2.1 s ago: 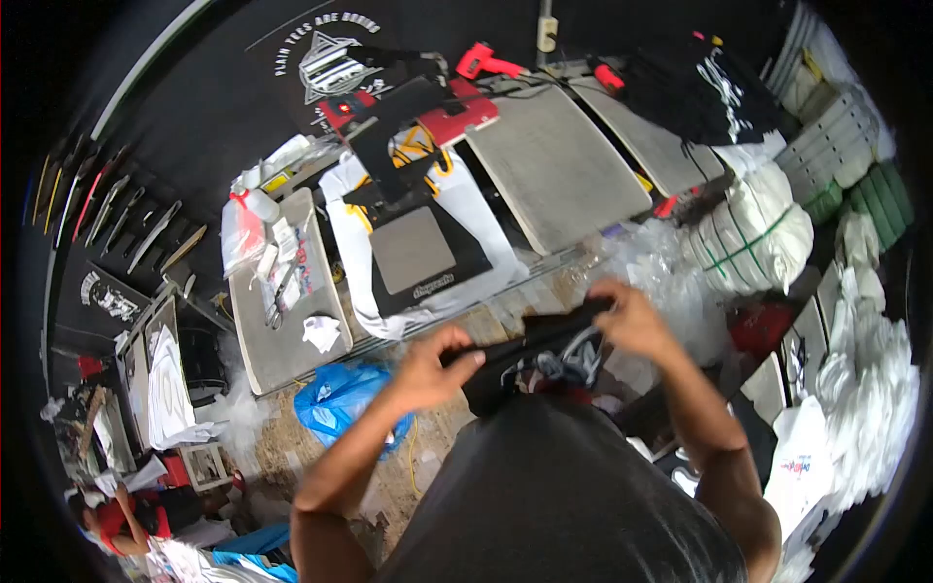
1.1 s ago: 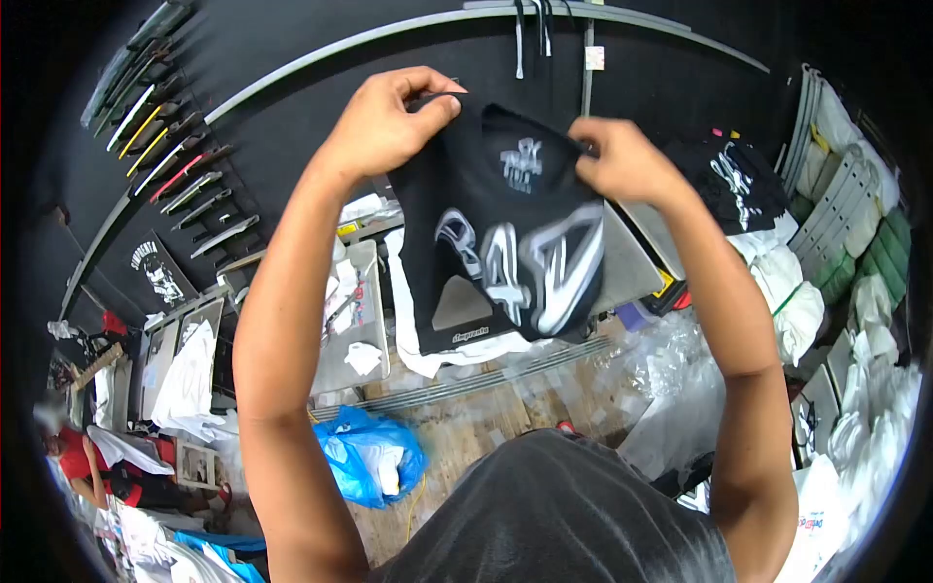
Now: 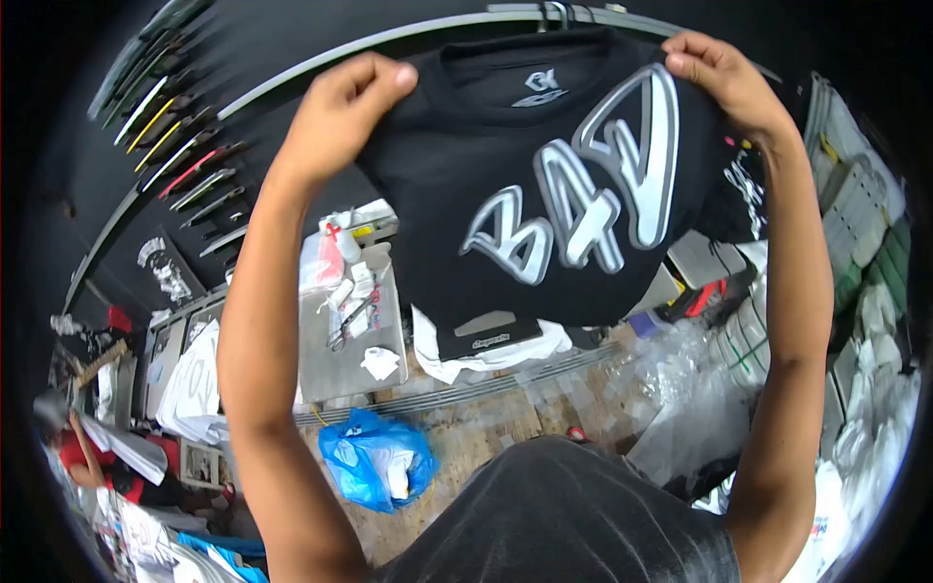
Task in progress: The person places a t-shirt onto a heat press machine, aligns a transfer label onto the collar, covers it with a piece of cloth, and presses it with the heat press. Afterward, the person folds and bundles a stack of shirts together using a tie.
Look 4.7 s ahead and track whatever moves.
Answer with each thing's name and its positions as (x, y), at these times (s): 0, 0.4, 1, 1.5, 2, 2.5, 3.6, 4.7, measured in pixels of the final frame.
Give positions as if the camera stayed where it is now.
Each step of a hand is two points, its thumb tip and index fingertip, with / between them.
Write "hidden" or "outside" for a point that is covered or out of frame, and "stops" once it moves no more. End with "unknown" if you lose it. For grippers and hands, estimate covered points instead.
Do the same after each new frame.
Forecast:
black BAD t-shirt: (532, 182) (622, 347) (678, 297) (645, 262) (651, 285) (648, 269) stops
black BAD t-shirt: (726, 513) (726, 513) (726, 513) (726, 513) (726, 513) (734, 522) (664, 400) (522, 383)
left hand: (413, 72)/(402, 92) (575, 341)/(573, 329) (625, 241)/(623, 240) (582, 244)/(578, 240) (593, 273)/(596, 266) (618, 314)/(618, 315) (640, 360)/(629, 363) (430, 393)/(432, 385)
right hand: (666, 58)/(659, 60) (745, 312)/(742, 306) (742, 223)/(748, 224) (701, 240)/(704, 237) (668, 389)/(669, 392) (751, 561)/(746, 569) (705, 378)/(709, 379) (596, 328)/(593, 323)

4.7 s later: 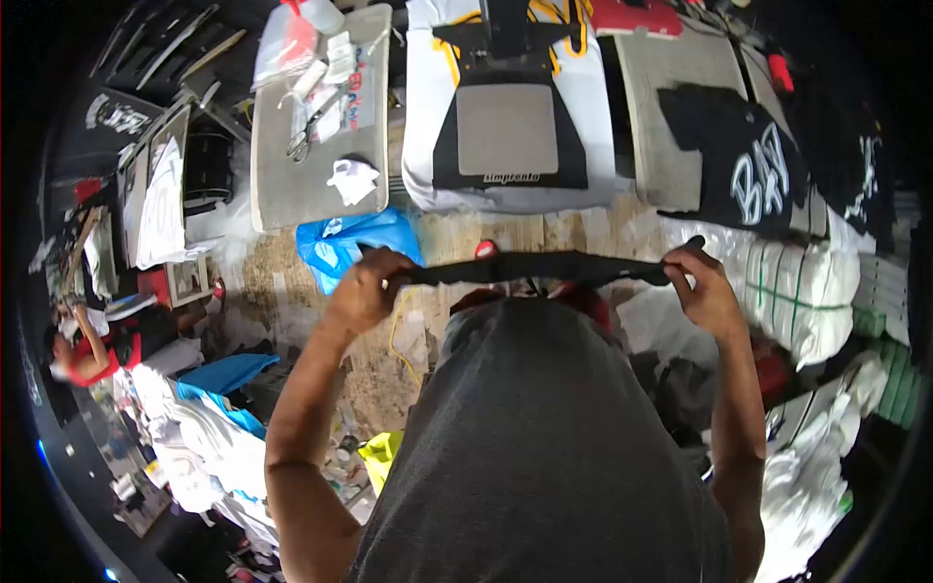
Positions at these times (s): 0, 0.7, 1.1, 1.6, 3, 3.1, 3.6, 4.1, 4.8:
black BAD t-shirt: (539, 268) (500, 137) (502, 131) (500, 145) (505, 136) (505, 140) (502, 127) (507, 138) (495, 134)
left hand: (405, 276)/(409, 267) (377, 123)/(377, 110) (441, 114)/(449, 105) (439, 145)/(436, 131) (445, 83)/(443, 93) (448, 90)/(448, 92) (439, 90)/(432, 89) (450, 78)/(444, 81) (457, 153)/(469, 141)
right hand: (672, 267)/(670, 258) (633, 113)/(637, 102) (568, 107)/(562, 98) (575, 140)/(577, 129) (557, 83)/(561, 83) (560, 92)/(562, 91) (565, 87)/(572, 85) (552, 79)/(556, 79) (506, 153)/(499, 145)

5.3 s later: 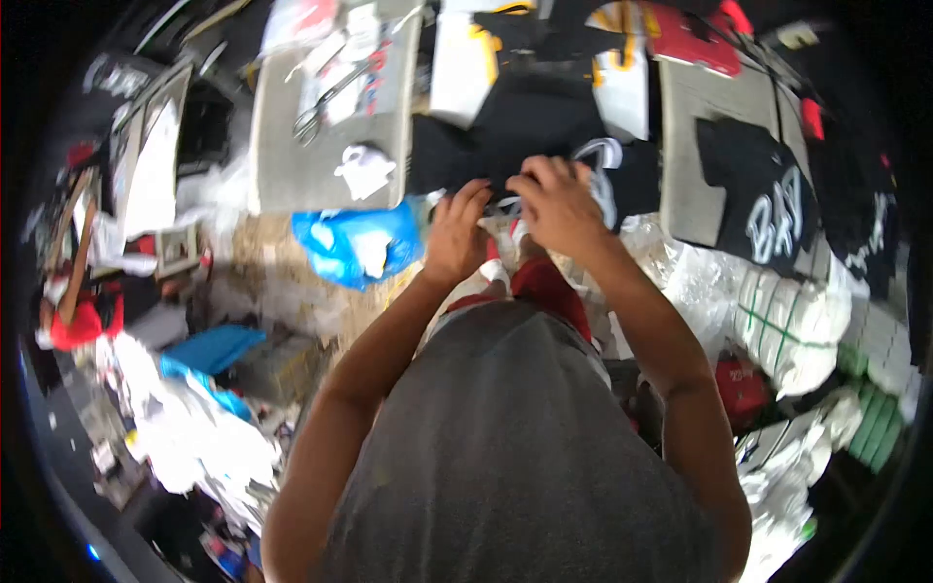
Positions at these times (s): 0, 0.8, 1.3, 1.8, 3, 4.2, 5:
black BAD t-shirt: (528, 146) (522, 189) (521, 170) (548, 149) (527, 151) stops
left hand: (476, 223)/(490, 187) (477, 276)/(482, 259) (436, 256)/(439, 231) (527, 191)/(522, 136) (339, 106)/(324, 111) (299, 129)/(300, 114) (292, 130)/(291, 122)
right hand: (529, 202)/(515, 181) (586, 230)/(571, 204) (559, 103)/(550, 85) (624, 187)/(621, 167) (657, 118)/(657, 131) (336, 106)/(356, 91) (344, 91)/(364, 85)

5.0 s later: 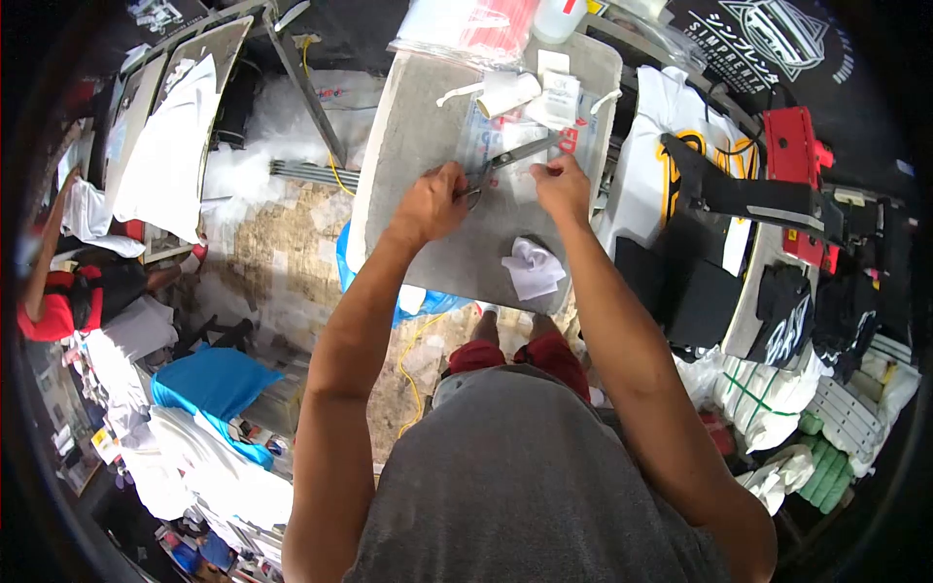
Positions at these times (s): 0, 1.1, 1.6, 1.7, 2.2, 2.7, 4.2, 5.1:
black BAD t-shirt: (682, 299) (682, 299) (682, 299) (682, 299) (682, 299) (682, 299) (694, 316) (698, 319)
translucent transfer label: (525, 178) (555, 262) (576, 285) (576, 287) (573, 296) (572, 303) (712, 309) (722, 297)
white roll of transfer labels: (509, 95) (519, 91) (539, 80) (527, 89) hidden hidden (571, 113) (571, 113)
left hand: (457, 192)/(457, 179) (510, 81)/(510, 69) (555, 81)/(560, 57) (534, 93)/(543, 63) (573, 98)/(592, 83) (576, 109)/(587, 77) (690, 317)/(694, 295) (709, 300)/(722, 283)
right hand: (530, 165)/(550, 165) (575, 272)/(580, 265) (594, 298)/(600, 291) (595, 300)/(601, 294) (592, 306)/(596, 304) (590, 318)/(597, 311) (721, 320)/(728, 307) (721, 302)/(734, 287)

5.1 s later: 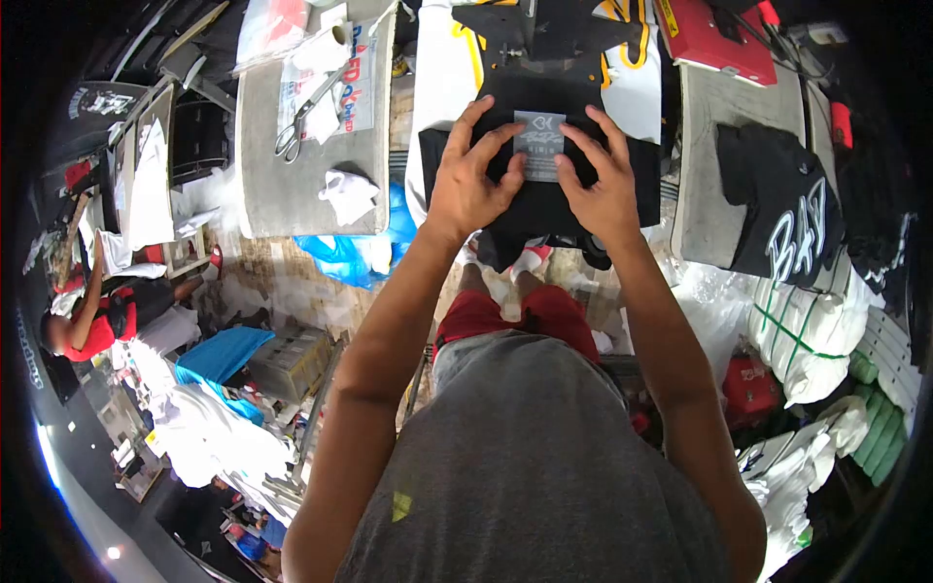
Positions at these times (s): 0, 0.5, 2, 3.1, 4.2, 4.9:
red heat press head with handle: (717, 41) (717, 41) (717, 41) (717, 41) (726, 89) (537, 171)
left hand: (518, 156)/(521, 124) (520, 156)/(519, 124) (508, 153)/(513, 133) (505, 153)/(512, 130) (491, 145)/(497, 125) (383, 159)/(385, 155)

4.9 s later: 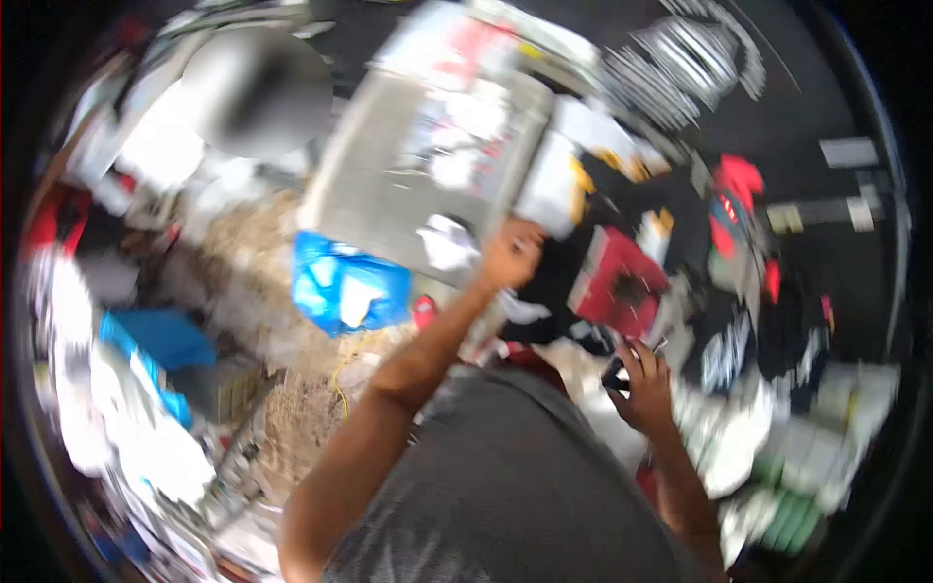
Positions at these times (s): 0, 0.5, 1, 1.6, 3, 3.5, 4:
red heat press head with handle: (620, 284) hidden hidden (601, 271) hidden hidden (603, 249)

